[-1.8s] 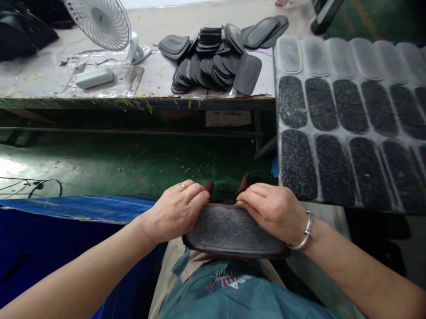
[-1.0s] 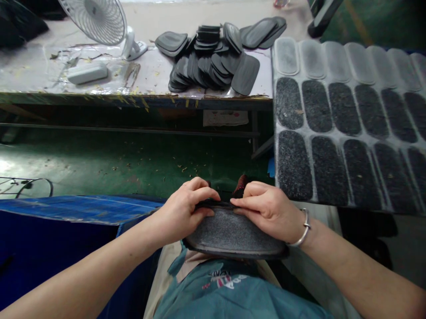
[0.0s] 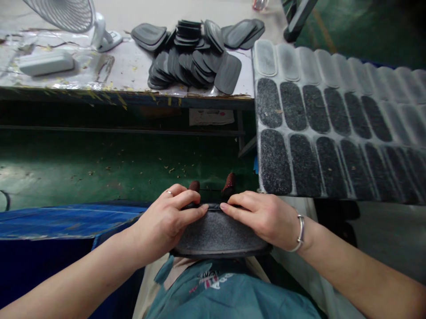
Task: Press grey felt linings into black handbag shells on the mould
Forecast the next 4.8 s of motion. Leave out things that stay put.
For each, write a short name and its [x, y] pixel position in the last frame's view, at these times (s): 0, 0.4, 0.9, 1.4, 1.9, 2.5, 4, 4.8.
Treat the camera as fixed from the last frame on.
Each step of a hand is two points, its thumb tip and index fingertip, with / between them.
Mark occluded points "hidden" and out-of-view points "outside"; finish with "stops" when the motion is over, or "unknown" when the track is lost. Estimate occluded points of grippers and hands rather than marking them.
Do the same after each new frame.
black handbag shell with grey felt lining: [218, 231] [221, 231] [221, 233] [227, 231] [230, 232] [229, 231] [199, 232] [205, 231]
left hand: [193, 213]/[211, 211] [192, 216]/[211, 211] [195, 224]/[217, 208] [194, 223]/[218, 209] [195, 223]/[225, 208] [197, 224]/[227, 207] [174, 227]/[190, 208] [177, 224]/[194, 205]
right hand: [240, 215]/[222, 207] [245, 215]/[230, 207] [246, 218]/[230, 208] [259, 214]/[241, 207] [272, 211]/[254, 200] [266, 218]/[250, 208] [226, 223]/[206, 206] [225, 222]/[214, 208]

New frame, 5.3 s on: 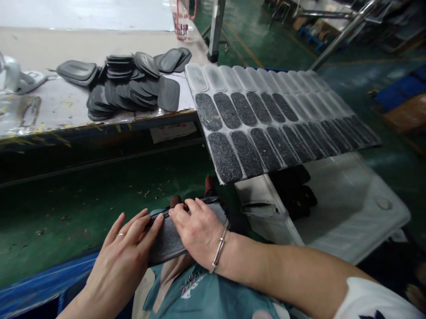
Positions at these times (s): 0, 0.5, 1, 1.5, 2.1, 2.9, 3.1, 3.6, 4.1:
black handbag shell with grey felt lining: [181, 230] [189, 226] [189, 226] [184, 229] [185, 227] stops
left hand: [141, 240]/[163, 218] [151, 240]/[171, 213] [155, 238]/[174, 211] [163, 253]/[173, 232] [169, 264]/[180, 255] [178, 256]/[181, 254] [179, 255]/[182, 254] [182, 252]/[182, 256] [182, 249]/[180, 258]
right hand: [177, 223]/[172, 212] [224, 205]/[208, 197] [220, 204]/[203, 200] [214, 225]/[201, 216] [208, 240]/[206, 245] [203, 241]/[208, 244] stops

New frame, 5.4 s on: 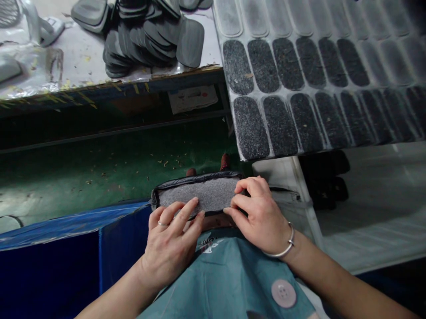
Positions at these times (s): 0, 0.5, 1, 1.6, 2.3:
left hand: [197, 227]/[204, 216] [197, 229]/[205, 217] [197, 229]/[206, 216] [206, 233]/[217, 214] [211, 227]/[226, 212]
right hand: [229, 207]/[235, 211] [226, 208]/[234, 210] [220, 207]/[223, 207] [242, 211]/[243, 206] [241, 203]/[245, 209]

